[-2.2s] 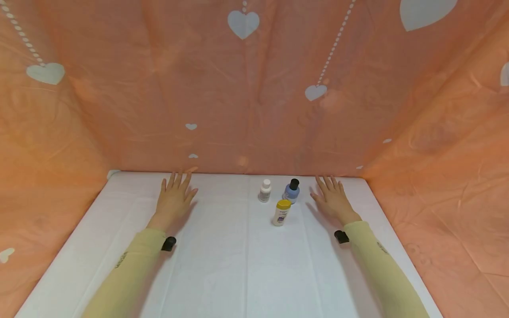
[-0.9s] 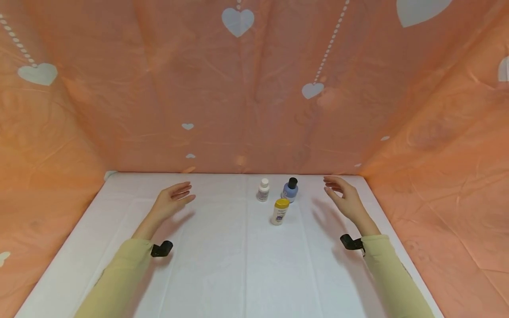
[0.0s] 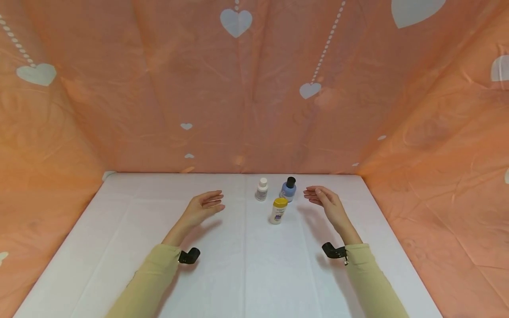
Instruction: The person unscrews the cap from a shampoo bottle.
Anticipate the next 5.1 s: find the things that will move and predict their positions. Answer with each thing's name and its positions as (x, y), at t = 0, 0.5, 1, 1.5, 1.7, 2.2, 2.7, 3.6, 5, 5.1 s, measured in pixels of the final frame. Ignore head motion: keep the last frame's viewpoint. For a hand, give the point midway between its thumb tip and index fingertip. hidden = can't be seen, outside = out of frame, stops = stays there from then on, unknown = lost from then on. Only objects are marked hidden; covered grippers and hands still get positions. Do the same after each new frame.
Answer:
white shampoo bottle with printed label: (277, 214) (277, 214) (277, 214) (277, 214) (277, 214) (277, 214) (277, 213) (273, 220) (248, 229) (247, 229)
yellow bottle cap: (280, 202) (280, 202) (280, 202) (280, 202) (280, 202) (280, 202) (280, 203) (279, 204) (258, 210) (258, 211)
left hand: (220, 199) (239, 204) (255, 210) (265, 213) (269, 213) (274, 213) (275, 213) (272, 218) (249, 225) (248, 225)
right hand: (308, 190) (299, 191) (291, 192) (287, 192) (286, 193) (280, 201) (278, 202) (276, 204) (256, 212) (256, 213)

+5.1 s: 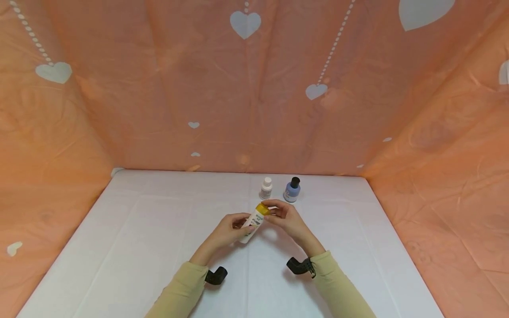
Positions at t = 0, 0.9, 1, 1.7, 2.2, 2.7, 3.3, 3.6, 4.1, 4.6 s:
white shampoo bottle with printed label: (251, 227) (247, 231) (247, 231) (246, 236) (246, 228) (247, 222) (248, 223) stops
yellow bottle cap: (262, 209) (261, 215) (261, 216) (260, 220) (259, 211) stops
left hand: (252, 223) (247, 228) (248, 228) (246, 234) (246, 224) (246, 221) (247, 222) stops
right hand: (260, 212) (259, 217) (259, 217) (259, 222) (260, 211) stops

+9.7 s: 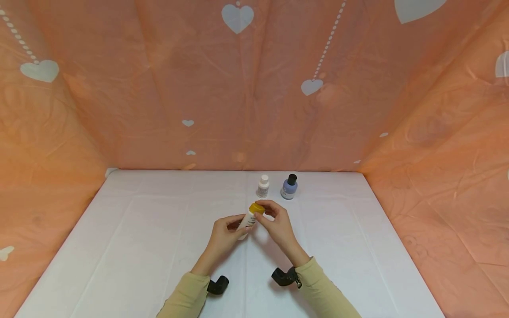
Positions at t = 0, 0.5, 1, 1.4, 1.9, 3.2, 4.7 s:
white shampoo bottle with printed label: (247, 224) (247, 224) (244, 222) (244, 222) (246, 224) (246, 222) (218, 208)
yellow bottle cap: (257, 208) (255, 208) (252, 206) (252, 206) (256, 208) (261, 203) (242, 204)
left hand: (246, 222) (247, 221) (243, 220) (243, 220) (244, 222) (244, 221) (216, 207)
right hand: (252, 209) (252, 208) (254, 209) (252, 209) (251, 208) (255, 203) (238, 205)

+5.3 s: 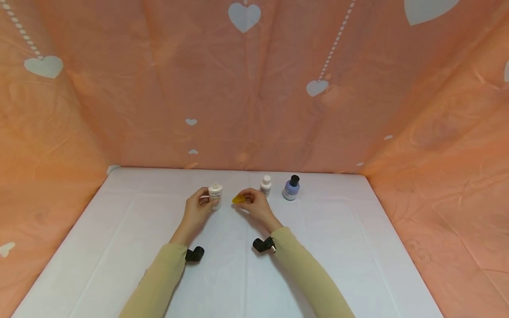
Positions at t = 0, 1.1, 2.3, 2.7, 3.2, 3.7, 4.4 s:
left hand: (214, 196) (212, 189) (203, 198) (208, 205) (222, 213) (237, 206) (248, 200)
right hand: (235, 201) (229, 198) (236, 197) (240, 201) (261, 202) (273, 201) (275, 191)

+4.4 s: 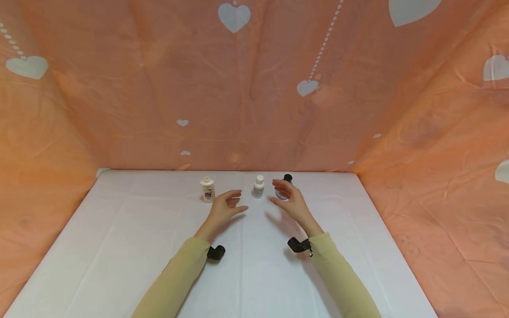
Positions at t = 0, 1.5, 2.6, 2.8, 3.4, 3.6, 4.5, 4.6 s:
small white bottle with white cap: (258, 186) (258, 186) (259, 186) (258, 188) (256, 193) (255, 194) (248, 207) (246, 210)
left hand: (241, 200) (253, 191) (256, 188) (256, 190) (254, 196) (254, 198) (245, 210) (244, 211)
right hand: (268, 190) (258, 181) (255, 181) (255, 182) (255, 187) (254, 189) (248, 201) (247, 203)

